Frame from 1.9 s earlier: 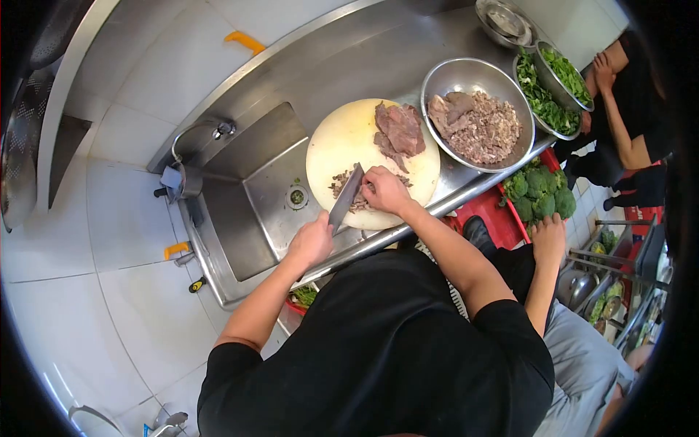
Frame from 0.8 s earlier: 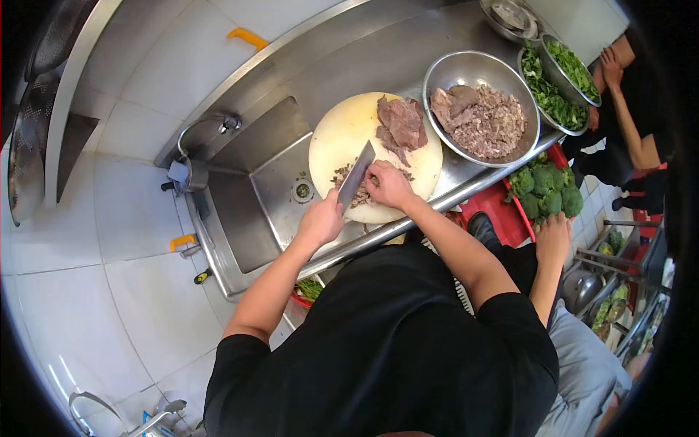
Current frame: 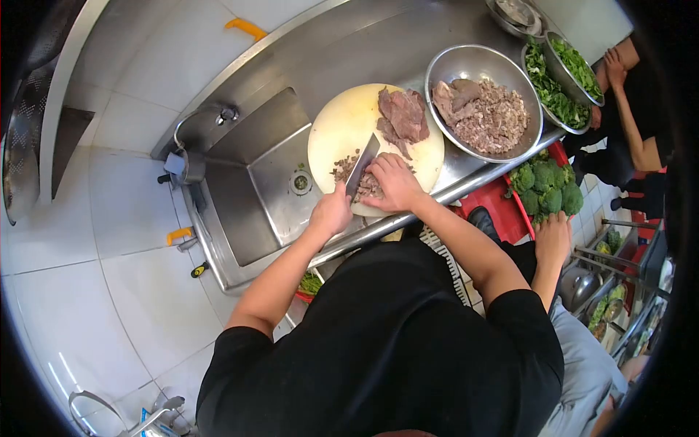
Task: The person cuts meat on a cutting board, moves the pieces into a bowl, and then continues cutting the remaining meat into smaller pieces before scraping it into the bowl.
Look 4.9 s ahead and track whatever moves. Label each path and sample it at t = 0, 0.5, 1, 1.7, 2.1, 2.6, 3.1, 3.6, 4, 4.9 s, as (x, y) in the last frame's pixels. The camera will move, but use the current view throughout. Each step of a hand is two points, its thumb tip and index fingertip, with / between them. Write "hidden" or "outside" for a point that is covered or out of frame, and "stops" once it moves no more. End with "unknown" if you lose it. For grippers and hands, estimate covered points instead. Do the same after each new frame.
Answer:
steel kitchen knife: (360, 167) (350, 163) (350, 166) (346, 171) (347, 171) (349, 169) (358, 172) (353, 173) (361, 170) (350, 184)
pile of chopped meat pieces: (367, 182) (370, 182) (365, 178) (358, 175) (361, 176) (358, 178) (352, 171) (360, 178) (352, 171) (367, 181)
left hand: (348, 198)/(340, 192) (336, 191)/(329, 185) (338, 194)/(330, 189) (333, 199)/(325, 194) (333, 201)/(327, 194) (334, 202)/(328, 196) (344, 209)/(338, 199) (339, 207)/(333, 200) (348, 205)/(338, 196) (339, 214)/(331, 208)
right hand: (365, 197)/(370, 169) (359, 211)/(381, 163) (357, 197)/(374, 162) (356, 192)/(358, 171) (356, 186)/(366, 160) (364, 178)/(365, 169) (366, 179)/(367, 175) (372, 180)/(370, 171) (371, 183)/(370, 175) (377, 157)/(377, 157)

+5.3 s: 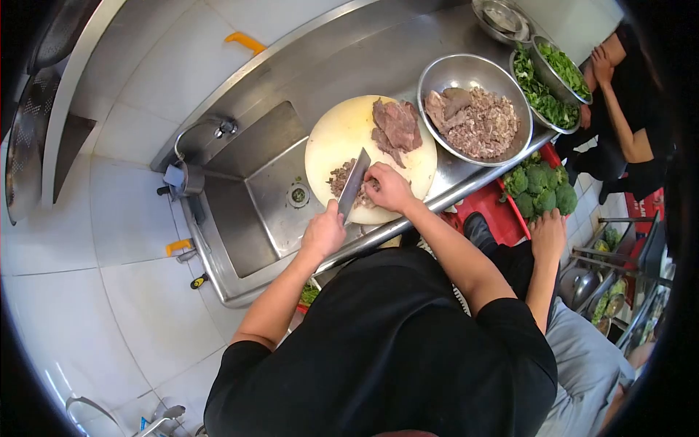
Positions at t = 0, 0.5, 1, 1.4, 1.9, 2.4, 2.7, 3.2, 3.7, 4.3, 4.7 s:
steel kitchen knife: (353, 185) (357, 183) (355, 179) (352, 185) (351, 196) (358, 188) (355, 190) (350, 183) (352, 181) (363, 183) (352, 201)
pile of chopped meat pieces: (360, 189) (350, 182) (362, 184) (360, 186) (350, 183) (351, 178) (369, 188) (366, 187) (364, 183) (354, 180) (353, 183)
left hand: (340, 216)/(333, 211) (343, 218)/(336, 209) (343, 211)/(336, 205) (340, 218)/(333, 215) (340, 231)/(332, 227) (349, 220)/(341, 213) (343, 221)/(335, 217) (339, 214)/(332, 209) (338, 213)/(332, 208) (346, 214)/(341, 206) (338, 232)/(331, 225)
right hand: (369, 186)/(370, 180) (369, 187)/(369, 183) (368, 196)/(369, 186) (367, 195)/(368, 185) (369, 193)/(371, 186) (370, 191)/(371, 184) (383, 161)/(374, 153) (367, 214)/(375, 172) (370, 191)/(375, 176) (374, 189)/(375, 183) (374, 189)/(376, 182)

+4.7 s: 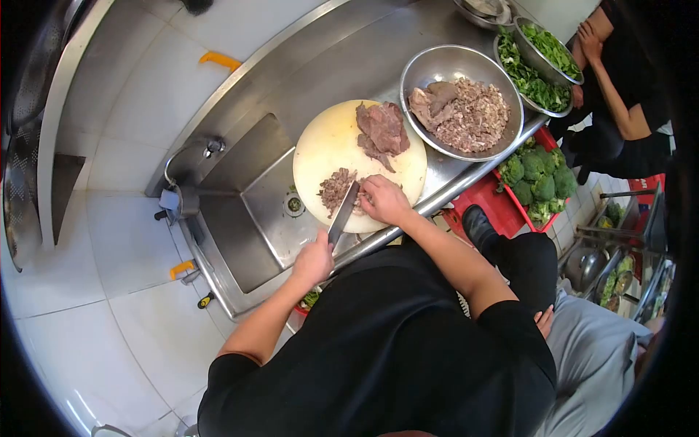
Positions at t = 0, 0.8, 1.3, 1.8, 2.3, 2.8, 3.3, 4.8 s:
steel kitchen knife: (343, 212) (356, 192) (350, 205) (343, 203) (345, 211) (349, 200) (351, 204) (351, 197)
left hand: (332, 244)/(325, 238) (344, 225)/(338, 217) (340, 237)/(332, 232) (333, 237)/(326, 232) (335, 244)/(327, 239) (337, 228)/(331, 224) (339, 237)/(333, 232) (340, 231)/(335, 225)
right hand: (364, 197)/(365, 191) (368, 198)/(369, 193) (369, 199)/(370, 193) (358, 207)/(359, 199) (360, 207)/(361, 202) (368, 214)/(373, 182) (371, 199)/(371, 191) (369, 214)/(381, 184)

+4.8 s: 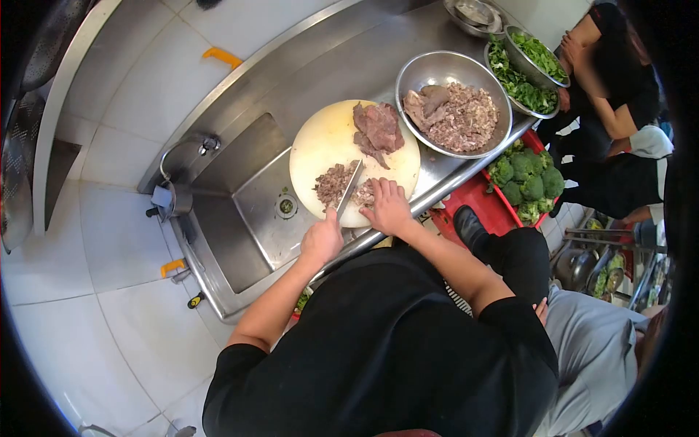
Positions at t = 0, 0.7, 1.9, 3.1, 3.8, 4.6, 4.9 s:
pile of chopped meat pieces: (349, 189) (343, 191) (341, 187) (343, 189) (341, 189) (341, 187) (336, 185)
left hand: (337, 224)/(331, 219) (337, 225)/(327, 217) (330, 219)/(322, 208) (331, 220)/(324, 209) (332, 220)/(324, 208) stops
right hand: (365, 209)/(376, 180) (360, 208)/(377, 180) (353, 207)/(363, 179) (354, 205)/(369, 178) (352, 210)/(362, 184) (358, 197)/(360, 188) (358, 194)/(359, 188)

